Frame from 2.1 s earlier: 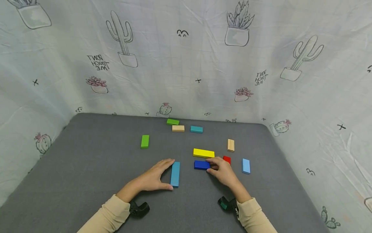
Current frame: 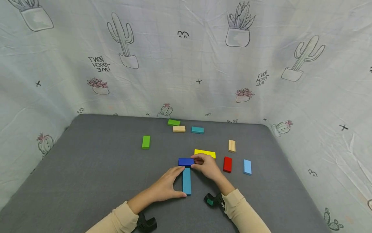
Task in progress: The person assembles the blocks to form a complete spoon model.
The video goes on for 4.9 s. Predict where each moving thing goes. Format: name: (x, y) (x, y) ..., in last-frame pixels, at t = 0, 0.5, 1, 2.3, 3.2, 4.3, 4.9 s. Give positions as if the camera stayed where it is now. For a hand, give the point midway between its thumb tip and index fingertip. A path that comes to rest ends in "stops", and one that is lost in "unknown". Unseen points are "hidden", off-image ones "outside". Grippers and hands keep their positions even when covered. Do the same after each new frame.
right hand: (189, 163) (189, 164) (189, 165) (189, 164) (209, 163) (248, 169) (247, 169)

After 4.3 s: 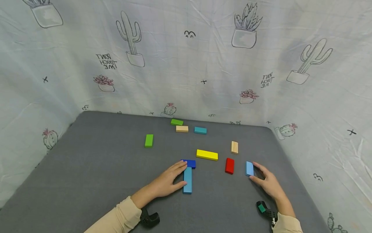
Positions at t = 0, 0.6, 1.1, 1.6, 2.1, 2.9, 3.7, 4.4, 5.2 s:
light blue block: (249, 169) (249, 170) (251, 169) (252, 166) (242, 165) (207, 182) (190, 202) (188, 203) (187, 204)
right hand: (251, 170) (250, 171) (251, 170) (252, 168) (243, 167) (206, 184) (188, 201) (185, 204) (185, 206)

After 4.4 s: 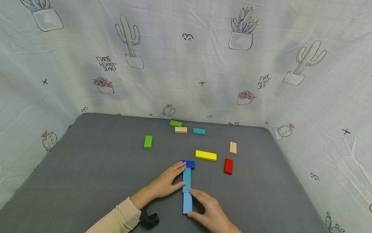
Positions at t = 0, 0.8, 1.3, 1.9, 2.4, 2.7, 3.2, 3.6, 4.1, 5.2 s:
red block: (228, 166) (228, 166) (228, 166) (228, 166) (228, 166) (228, 167) (230, 167) (230, 166) (228, 165) (197, 198)
right hand: (185, 204) (184, 206) (187, 203) (212, 178) (228, 166) (229, 167) (229, 167) (230, 166) (228, 167) (196, 196)

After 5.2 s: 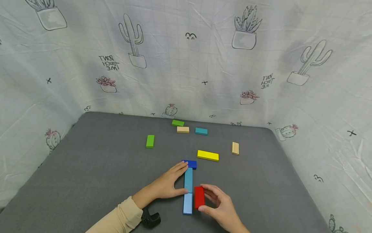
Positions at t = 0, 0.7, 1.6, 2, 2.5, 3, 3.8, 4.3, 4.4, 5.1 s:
red block: (199, 197) (191, 221) (190, 224) (188, 224) (189, 224) (188, 221) stops
right hand: (198, 196) (189, 219) (188, 225) (186, 226) (186, 227) (184, 224) (183, 222) (182, 222) (182, 222) (198, 189)

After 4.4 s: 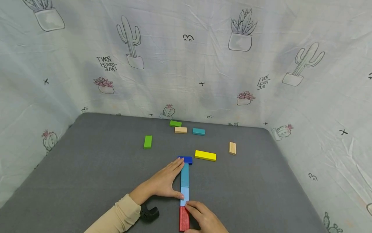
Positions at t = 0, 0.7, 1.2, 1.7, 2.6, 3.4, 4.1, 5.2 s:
long yellow block: (205, 155) (205, 155) (205, 155) (205, 156) (206, 156) (206, 154) (193, 151) (185, 153)
right hand: (180, 221) (196, 188) (213, 158) (212, 158) (213, 157) (213, 157) (201, 152) (192, 154)

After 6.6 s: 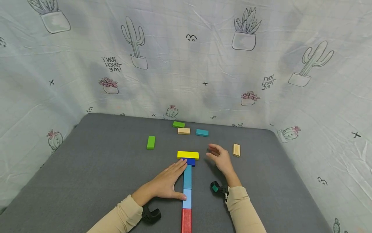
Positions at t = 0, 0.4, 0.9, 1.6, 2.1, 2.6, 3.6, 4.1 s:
natural wood block: (237, 150) (237, 150) (237, 150) (237, 149) (239, 150) (236, 149) (226, 148) (210, 146)
right hand: (206, 150) (221, 146) (238, 145) (237, 149) (239, 149) (237, 149) (226, 149) (210, 146)

